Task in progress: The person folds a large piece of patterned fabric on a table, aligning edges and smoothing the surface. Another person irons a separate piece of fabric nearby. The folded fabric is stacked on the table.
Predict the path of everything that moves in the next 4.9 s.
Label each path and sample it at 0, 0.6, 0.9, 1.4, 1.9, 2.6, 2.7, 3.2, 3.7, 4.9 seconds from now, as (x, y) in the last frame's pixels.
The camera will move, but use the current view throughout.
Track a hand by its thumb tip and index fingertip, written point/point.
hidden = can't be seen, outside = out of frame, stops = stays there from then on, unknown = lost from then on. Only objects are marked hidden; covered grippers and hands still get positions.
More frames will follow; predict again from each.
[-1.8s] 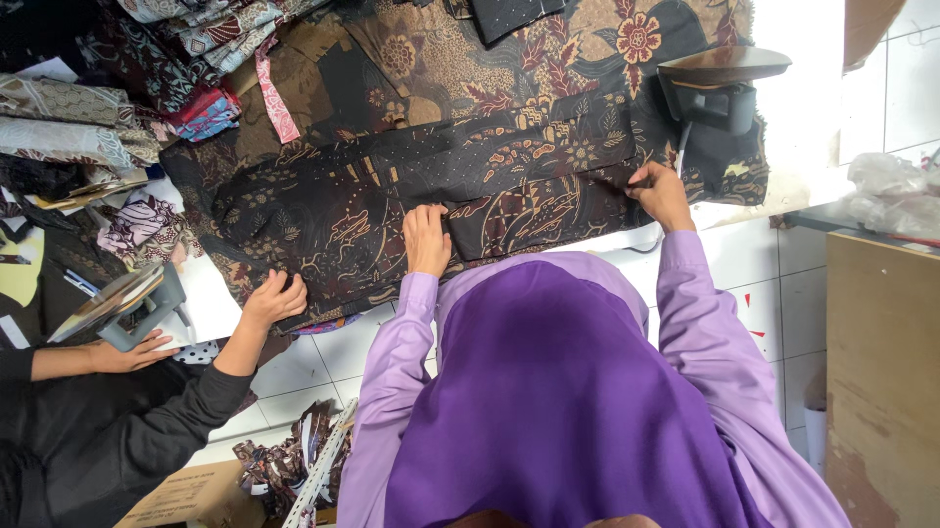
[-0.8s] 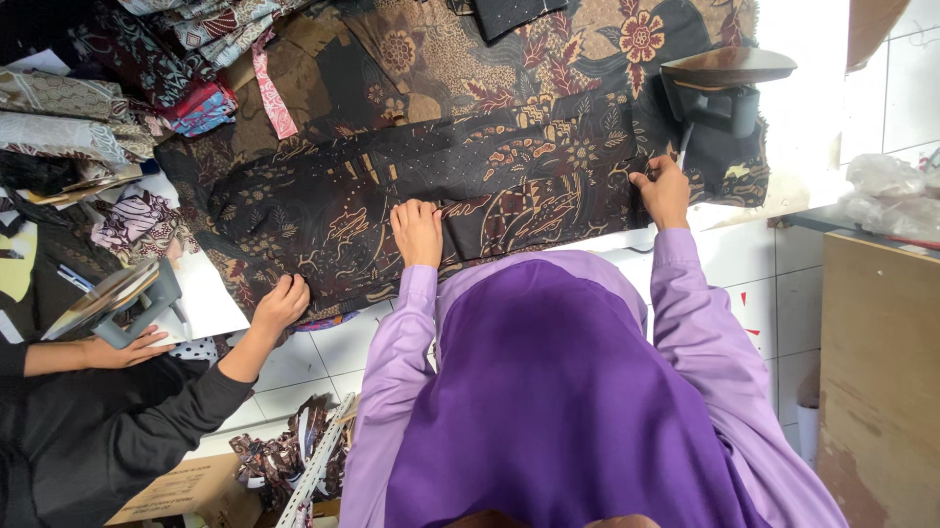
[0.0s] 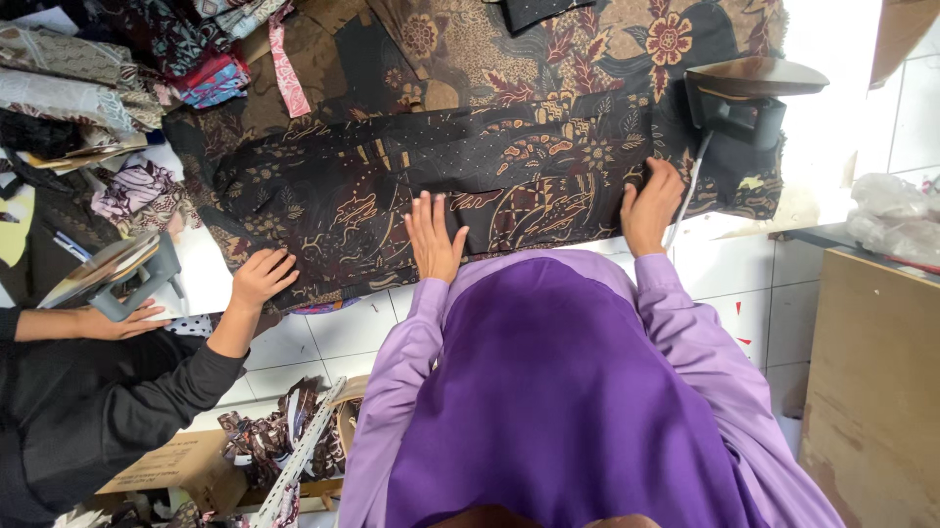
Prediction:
black batik fabric panel with gold and maroon motifs: (470, 224) (466, 228) (466, 228) (466, 228) (459, 222) (453, 219) (452, 216) (445, 220) stops
left hand: (466, 226)/(435, 197) (451, 231)/(403, 204) (451, 231)/(403, 203) (438, 239)/(392, 215) (311, 275)/(282, 278) (281, 270)/(240, 275) (279, 271)/(240, 274) (255, 273)/(244, 280) (237, 281)/(236, 285) (251, 340)/(253, 340)
right hand: (628, 187)/(653, 159) (600, 199)/(650, 168) (613, 195)/(661, 165) (630, 189)/(667, 167) (600, 191)/(624, 177) (594, 176)/(606, 172) (595, 175)/(608, 170) (587, 183)/(600, 177) (592, 181)/(605, 176) (402, 281)/(392, 265)

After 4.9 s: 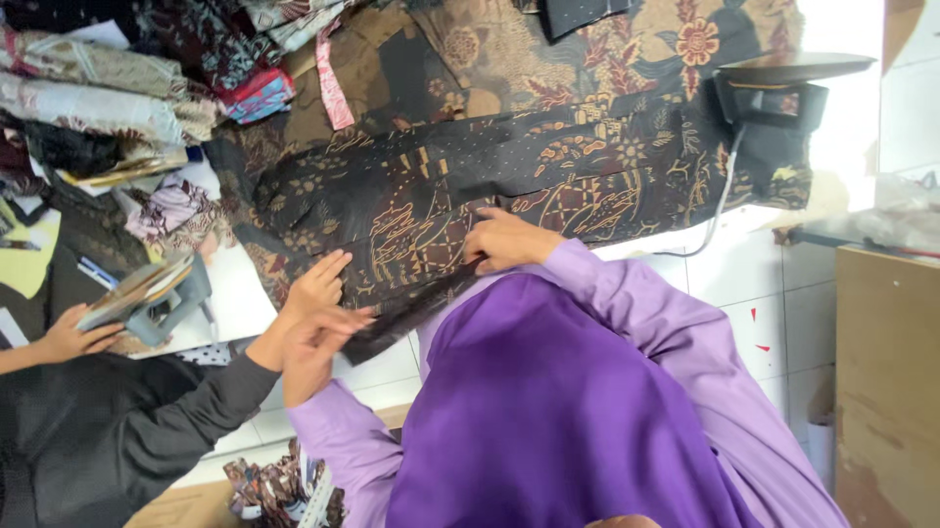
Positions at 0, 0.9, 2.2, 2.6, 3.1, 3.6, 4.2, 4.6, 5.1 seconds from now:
black batik fabric panel with gold and maroon motifs: (492, 235) (483, 233) (488, 231) (489, 227) (487, 222) stops
left hand: (350, 330)/(352, 330) (292, 258)/(303, 241) (298, 247)/(278, 250) (295, 241)/(286, 247) (280, 237)/(274, 240) (290, 235)/(286, 239) (289, 247)/(284, 253) (278, 251)/(275, 255) (281, 226)/(276, 229)
right hand: (482, 276)/(471, 262) (669, 199)/(672, 191) (645, 158)/(657, 154) (649, 155)/(662, 153) (653, 154)/(666, 145) (651, 151)/(660, 152) (651, 153)/(660, 156) (659, 148)/(668, 154) (660, 140)/(669, 147)

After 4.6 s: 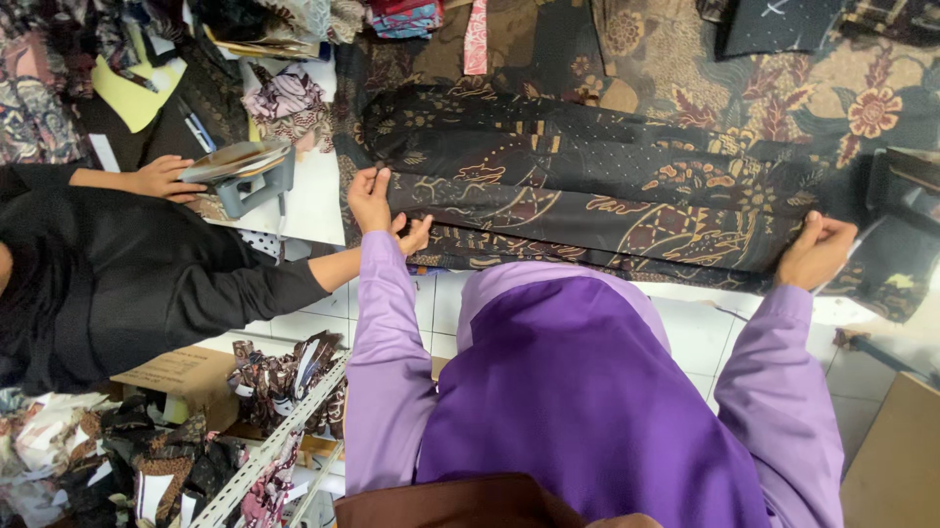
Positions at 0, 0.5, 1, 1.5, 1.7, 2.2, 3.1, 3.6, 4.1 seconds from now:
left hand: (386, 171)/(381, 174) (396, 148)/(390, 149) (396, 156)/(391, 151) (401, 148)/(398, 145) (403, 148)/(400, 146) (402, 148)/(401, 151) (398, 155)/(394, 154) (413, 167)/(414, 163) (402, 161)/(412, 162)
right hand: (813, 214)/(819, 223) (818, 205)/(823, 216) (794, 206)/(811, 204) (808, 215)/(814, 211) (805, 219)/(813, 216) (807, 219)/(815, 217) (811, 212)/(840, 211) (809, 216)/(831, 214) (807, 210)/(822, 210)

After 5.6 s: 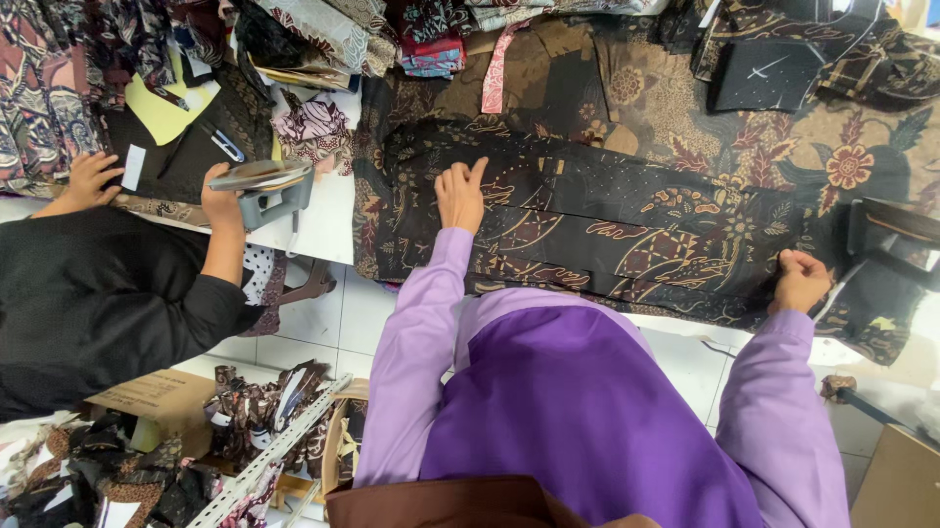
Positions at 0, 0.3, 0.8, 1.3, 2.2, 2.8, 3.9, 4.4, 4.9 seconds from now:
left hand: (470, 184)/(482, 158) (473, 183)/(488, 160) (473, 257)/(473, 240) (484, 223)/(480, 209) (447, 204)/(445, 196) (478, 227)/(470, 209) (481, 232)/(472, 223) (481, 226)/(472, 209) (478, 227)/(472, 212)
right hand: (785, 241)/(795, 243) (787, 241)/(798, 241) (788, 238)/(798, 237) (795, 243)/(806, 242) (904, 114)/(936, 102) (900, 1)/outside unknown

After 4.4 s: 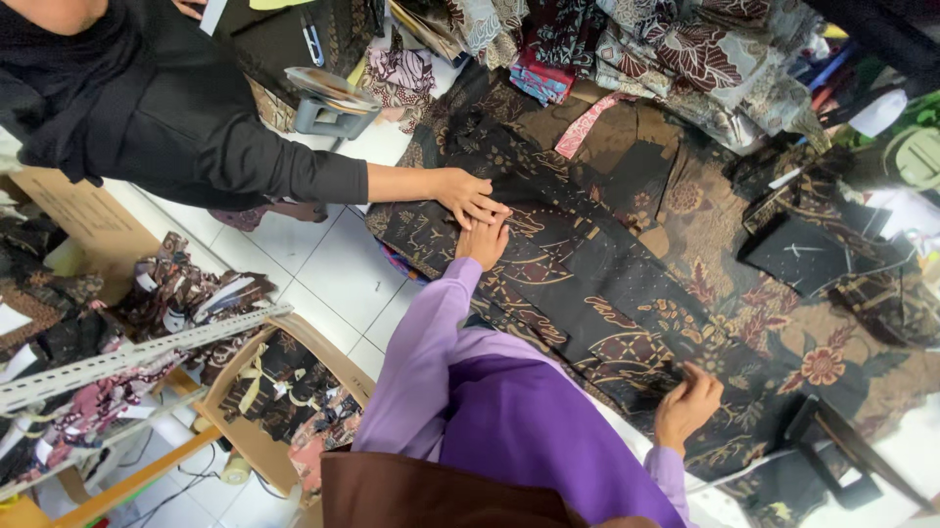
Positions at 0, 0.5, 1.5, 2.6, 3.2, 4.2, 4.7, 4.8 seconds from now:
left hand: (507, 228)/(508, 210) (504, 226)/(507, 211) (492, 239)/(498, 214) (476, 254)/(485, 234) (493, 229)/(482, 214) (476, 191)/(473, 195) (488, 170)/(485, 173) (492, 162)/(489, 165)
right hand: (692, 377)/(695, 363) (662, 377)/(696, 376) stops

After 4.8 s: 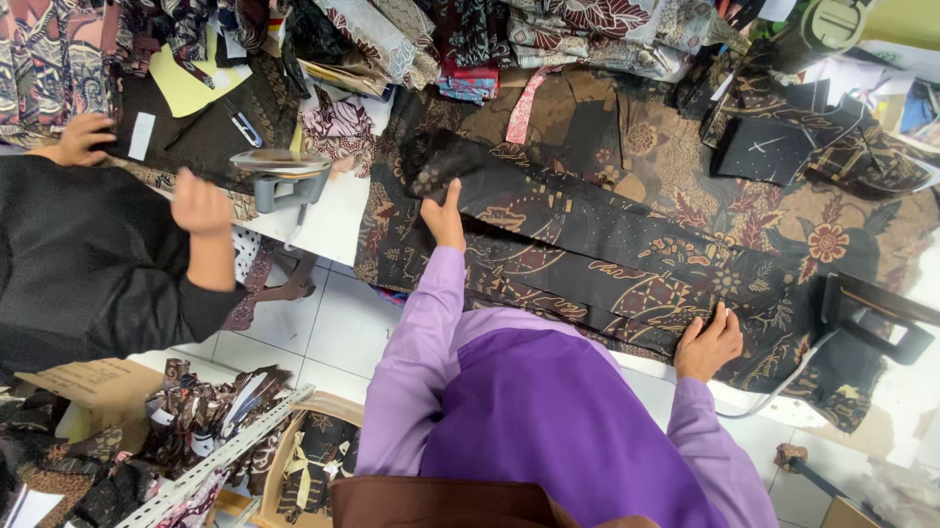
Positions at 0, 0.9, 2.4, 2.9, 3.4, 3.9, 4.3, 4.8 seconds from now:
left hand: (454, 183)/(452, 186) (438, 174)/(418, 174) (452, 201)/(447, 174) (455, 202)/(451, 177) (452, 202)/(449, 177) (451, 201)/(449, 177) (451, 199)/(450, 174) (456, 199)/(456, 181)
right hand: (698, 313)/(725, 296) (711, 305)/(730, 294) (492, 178)/(492, 172) (486, 179)/(485, 175) (500, 189)/(501, 188) (478, 270)/(477, 265) (484, 274)/(482, 268) (672, 269)/(674, 266)

